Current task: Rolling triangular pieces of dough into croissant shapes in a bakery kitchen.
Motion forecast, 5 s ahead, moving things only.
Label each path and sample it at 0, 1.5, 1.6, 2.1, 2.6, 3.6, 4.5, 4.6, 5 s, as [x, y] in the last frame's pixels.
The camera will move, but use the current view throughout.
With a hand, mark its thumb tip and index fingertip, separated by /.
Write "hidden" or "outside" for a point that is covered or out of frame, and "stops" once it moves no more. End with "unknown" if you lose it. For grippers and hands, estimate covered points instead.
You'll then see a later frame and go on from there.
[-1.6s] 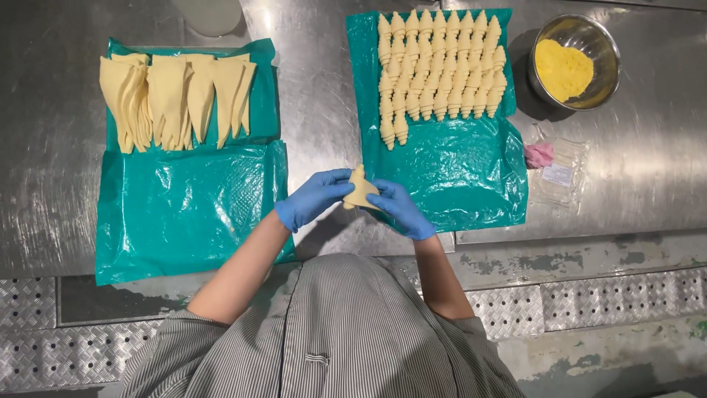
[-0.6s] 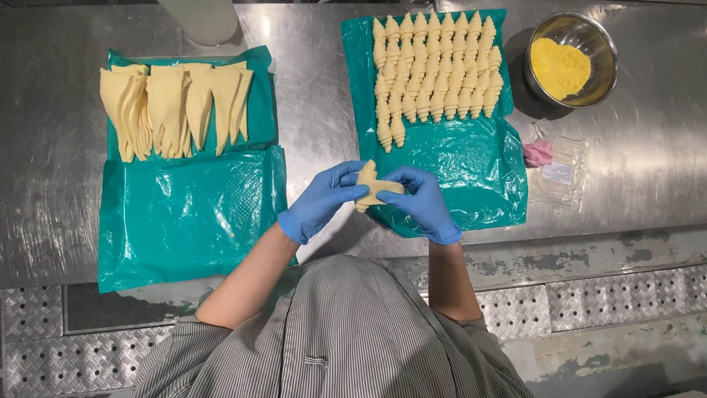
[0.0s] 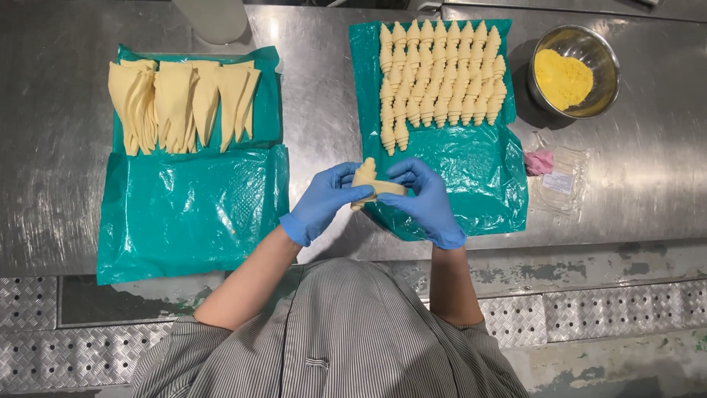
rolled dough croissant: [366, 185] [358, 177] [357, 178] [352, 173] [359, 175] [370, 179] [417, 144] [413, 144] [414, 155]
left hand: [368, 190]/[370, 171] [365, 189]/[368, 166] [360, 186]/[365, 167] [358, 184]/[352, 159] [356, 182]/[358, 158] [351, 174]/[371, 170] [338, 220]/[330, 230] [339, 221]/[331, 231] [321, 221]/[325, 219]
right hand: [381, 198]/[391, 174] [375, 183]/[381, 171] [379, 182]/[386, 168] [389, 182]/[396, 168] [381, 180]/[385, 169] [376, 193]/[369, 157] [410, 147]/[421, 141] [409, 146]/[420, 139] [380, 157]/[400, 143]

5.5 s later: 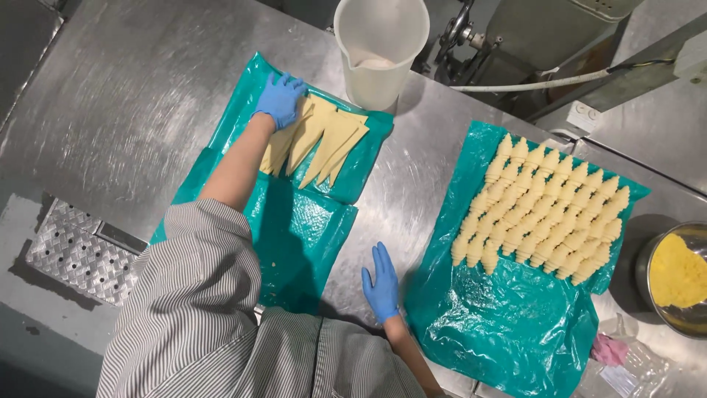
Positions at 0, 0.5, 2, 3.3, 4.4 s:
triangular piece of croissant dough: [284, 125] [282, 127] [399, 333] [390, 334] [387, 277]
left hand: [297, 103]/[303, 83] [292, 106]/[293, 100] [383, 330]/[398, 328] [386, 333]/[387, 330] [374, 323]/[371, 324]
right hand: [363, 269]/[375, 247] [363, 267]/[372, 246] [393, 320]/[387, 299] [385, 310]/[379, 299] [413, 203]/[408, 204]

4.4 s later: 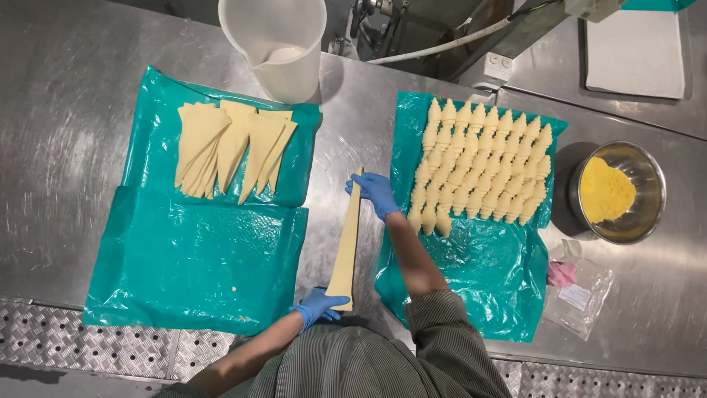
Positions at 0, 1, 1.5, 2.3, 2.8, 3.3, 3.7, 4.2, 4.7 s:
triangular piece of croissant dough: [346, 254] [343, 246] [343, 243] [344, 236] [344, 235] [343, 234] [346, 234] [345, 240] [346, 234]
left hand: [347, 299]/[345, 300] [341, 291]/[317, 298] [336, 292]/[336, 283] [332, 277]/[331, 273] [331, 292]/[338, 277] [336, 299]/[343, 273] [344, 273]/[345, 247] [345, 291]/[347, 268] [344, 258]/[352, 244]
right hand: [355, 176]/[352, 177] [367, 194]/[374, 179] [343, 290]/[343, 280] [349, 274]/[352, 270] [348, 291]/[348, 272] [343, 296]/[343, 272] [344, 271]/[347, 247] [357, 267]/[359, 246] [358, 264]/[362, 243]

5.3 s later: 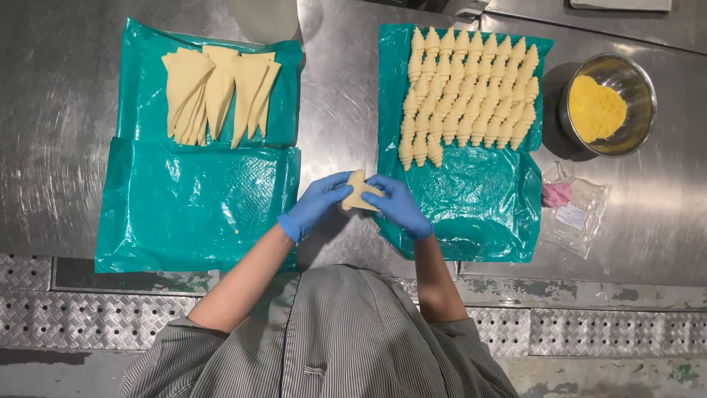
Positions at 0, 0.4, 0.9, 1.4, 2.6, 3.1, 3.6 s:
triangular piece of croissant dough: [358, 191] [362, 205] [379, 206] [384, 207] [393, 207] [386, 207] [387, 201]
left hand: [347, 189]/[356, 175] [361, 207]/[364, 191] [383, 214]/[386, 194] [382, 207]/[388, 190] [398, 206]/[406, 190] [391, 207]/[398, 190] [388, 201]/[396, 190]
right hand: [364, 196]/[362, 190] [381, 208]/[386, 206] [390, 210]/[397, 205] [407, 210]/[411, 205] [419, 208]/[423, 198] [425, 210]/[426, 199] [425, 209]/[429, 196]

